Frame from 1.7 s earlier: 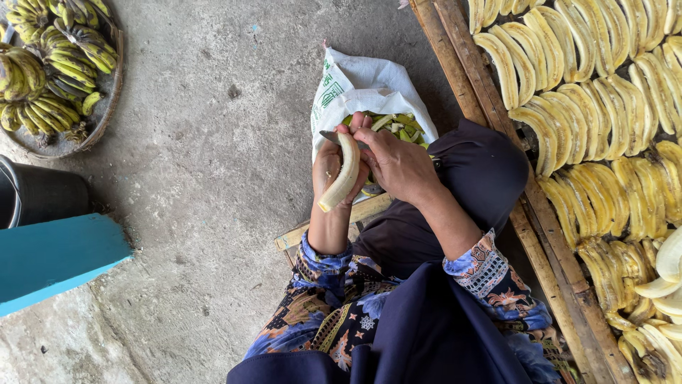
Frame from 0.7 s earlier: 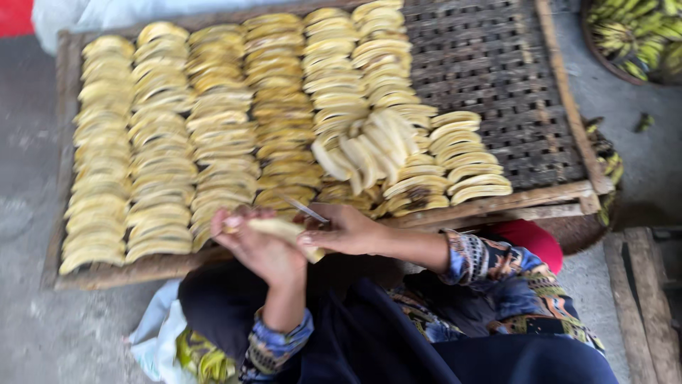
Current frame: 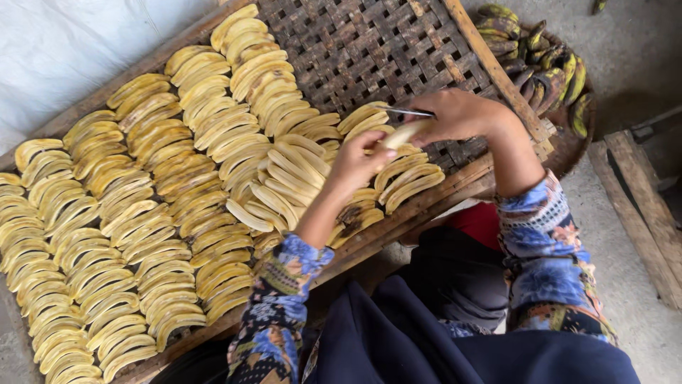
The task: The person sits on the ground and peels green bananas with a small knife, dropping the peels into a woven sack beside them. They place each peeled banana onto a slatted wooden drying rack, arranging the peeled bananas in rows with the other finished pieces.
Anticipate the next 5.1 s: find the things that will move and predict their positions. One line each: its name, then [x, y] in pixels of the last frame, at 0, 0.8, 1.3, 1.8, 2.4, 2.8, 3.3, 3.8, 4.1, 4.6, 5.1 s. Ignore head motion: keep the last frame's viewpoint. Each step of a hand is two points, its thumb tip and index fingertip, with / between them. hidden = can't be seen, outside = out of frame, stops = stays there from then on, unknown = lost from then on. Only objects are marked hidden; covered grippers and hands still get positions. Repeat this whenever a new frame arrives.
small knife with metal handle: [410, 112] [350, 79] [340, 87] [342, 81] outside [497, 2] outside [468, 4] [448, 12] [316, 105] [264, 242]
peeled banana split lengthwise: [403, 134] [358, 96] [354, 97] [360, 92] outside outside outside outside outside [253, 1] [253, 1]
left hand: [393, 152]/[385, 132] [349, 114]/[338, 101] [346, 116]/[334, 105] [368, 114]/[359, 89] [304, 4]/outside outside outside [285, 11]/[277, 2] outside [227, 205]/[223, 193] [268, 247]/[271, 238]
right hand: [416, 147]/[413, 123] [365, 109]/[361, 88] [360, 112]/[357, 90] [362, 108]/[362, 84] [475, 23]/outside [474, 21]/outside [469, 21]/outside [452, 22]/outside [436, 34]/outside [333, 132]/[330, 107] [276, 185]/[259, 169]

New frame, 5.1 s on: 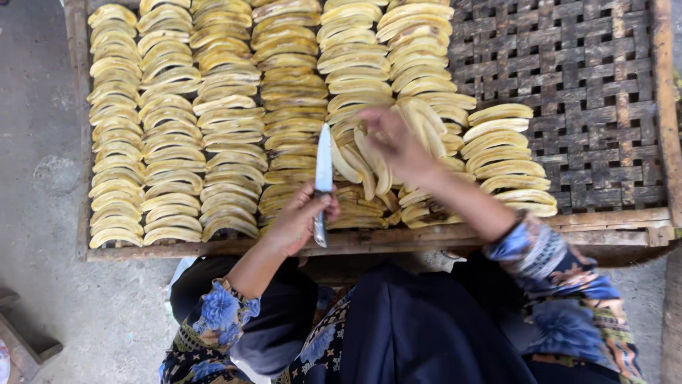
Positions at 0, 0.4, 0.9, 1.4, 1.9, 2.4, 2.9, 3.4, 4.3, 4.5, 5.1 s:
small knife with metal handle: [323, 187] [248, 159] [231, 166] [214, 173] [213, 173] [217, 170] [220, 172] [224, 173] [232, 176] stops
peeled banana split lengthwise: hidden [427, 123] [423, 128] [479, 111] [485, 103] [511, 76] [492, 94] [491, 98] [497, 74] stops
peeled banana split lengthwise: hidden hidden hidden hidden hidden hidden hidden hidden [408, 112] [411, 112] [436, 113]
left hand: [325, 194]/[330, 186] [249, 159]/[252, 156] [234, 165]/[238, 160] [218, 173]/[222, 170] [216, 173]/[221, 169] [219, 170]/[224, 167] [222, 172]/[227, 168] [226, 174]/[231, 169] [235, 176]/[239, 171] stops
right hand: [367, 140]/[359, 117] [370, 168]/[375, 129] [377, 197]/[378, 173] [475, 124]/[471, 116] [485, 115]/[490, 101] [515, 87]/[520, 79] [507, 103]/[510, 96] [479, 107]/[476, 97] [389, 183]/[394, 130] [392, 184]/[392, 129] [440, 132]/[437, 122]

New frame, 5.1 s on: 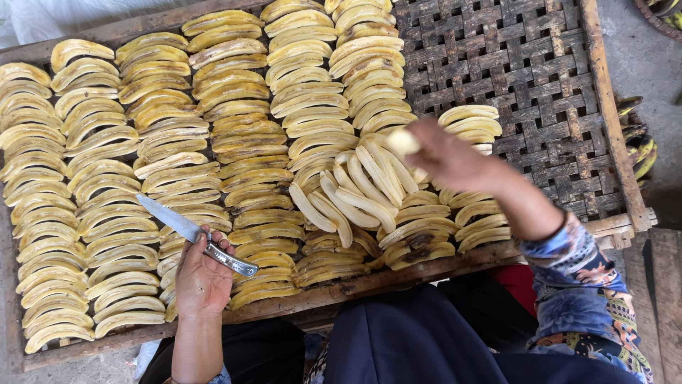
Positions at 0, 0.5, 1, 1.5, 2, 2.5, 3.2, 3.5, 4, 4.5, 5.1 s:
peeled banana split lengthwise: [403, 142] [443, 108] [437, 113] [431, 99] [438, 88] [433, 95] [440, 93] stops
peeled banana split lengthwise: hidden hidden hidden hidden hidden hidden [393, 162] [374, 150] [394, 139] [411, 87] [441, 48]
right hand: [409, 160]/[405, 150] [449, 119]/[441, 104] [444, 119]/[436, 110] [441, 103]/[435, 93] [439, 98]/[440, 87] [452, 96]/[446, 91] [405, 153]/[405, 139] [373, 187]/[365, 150] [417, 147]/[402, 129] [428, 87]/[408, 78] [442, 63]/[437, 49]

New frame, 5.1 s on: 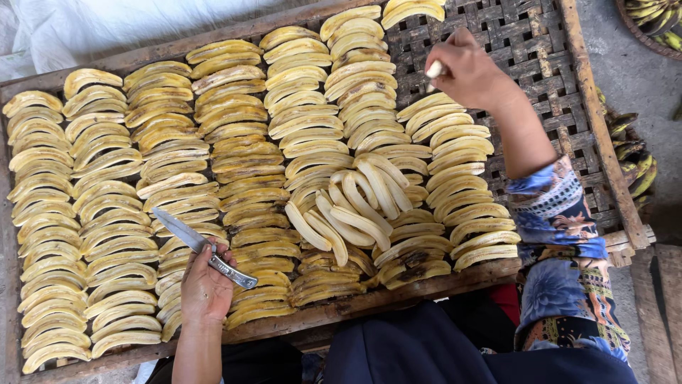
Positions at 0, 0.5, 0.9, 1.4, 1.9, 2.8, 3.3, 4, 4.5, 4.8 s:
peeled banana split lengthwise: [435, 69] [428, 85] [419, 91] stops
peeled banana split lengthwise: hidden hidden [384, 183] [368, 178] [415, 95] [427, 55] [419, 66] [414, 69] [425, 65] [423, 61]
right hand: [436, 83]/[432, 71] [444, 92]/[444, 82] [439, 91]/[434, 79] [367, 198]/[373, 168] [413, 114]/[415, 96] [429, 65]/[435, 45] [436, 68]/[438, 59] [412, 87]/[407, 86] [455, 60]/[441, 52] [373, 194]/[367, 173]

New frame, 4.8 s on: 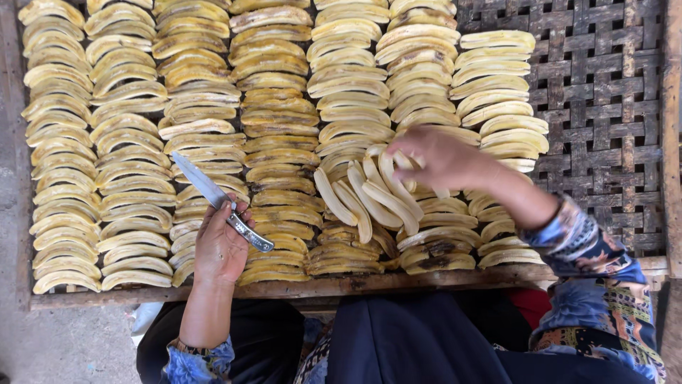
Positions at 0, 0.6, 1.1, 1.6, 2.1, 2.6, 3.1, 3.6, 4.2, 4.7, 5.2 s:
peeled banana split lengthwise: [394, 181] [388, 187] [485, 21] outside [500, 4] [483, 11] [492, 7] stops
peeled banana split lengthwise: hidden hidden [416, 149] [416, 149] [416, 149] [416, 149] [407, 145] [415, 138] [460, 0] outside outside
right hand: [401, 174]/[397, 151] [401, 202]/[401, 185] [491, 31]/[489, 10] [502, 6]/outside [510, 1]/outside [508, 10]/[502, 5] [407, 166]/[415, 134] [421, 148]/[426, 129] outside outside outside

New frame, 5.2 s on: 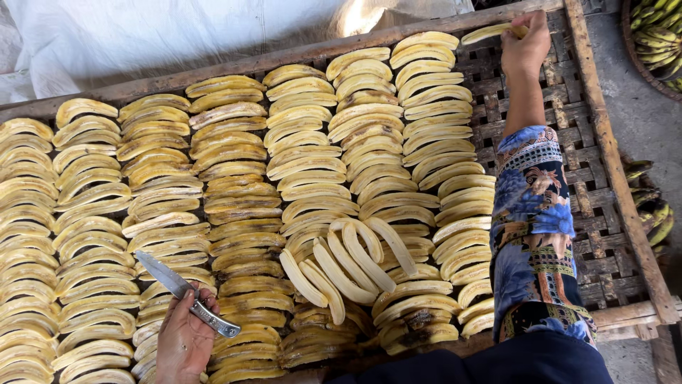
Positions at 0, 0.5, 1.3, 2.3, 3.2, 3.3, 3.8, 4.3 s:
small knife with metal handle: [188, 293] [187, 294] [174, 276] [154, 275] [164, 280] [169, 281] [180, 280] [167, 282]
peeled banana split lengthwise: [395, 243] [395, 243] [426, 225] [585, 282] [574, 291] [575, 298] stops
peeled banana split lengthwise: [369, 237] [369, 237] [369, 237] [369, 237] [369, 237] [369, 237] [351, 229] [333, 224]
left hand: [188, 294]/[195, 287] [189, 297]/[194, 289] [178, 277]/[184, 273] [155, 275]/[165, 271] [168, 277]/[174, 273] [172, 277]/[178, 274] [181, 280]/[188, 275] [171, 280]/[178, 276]

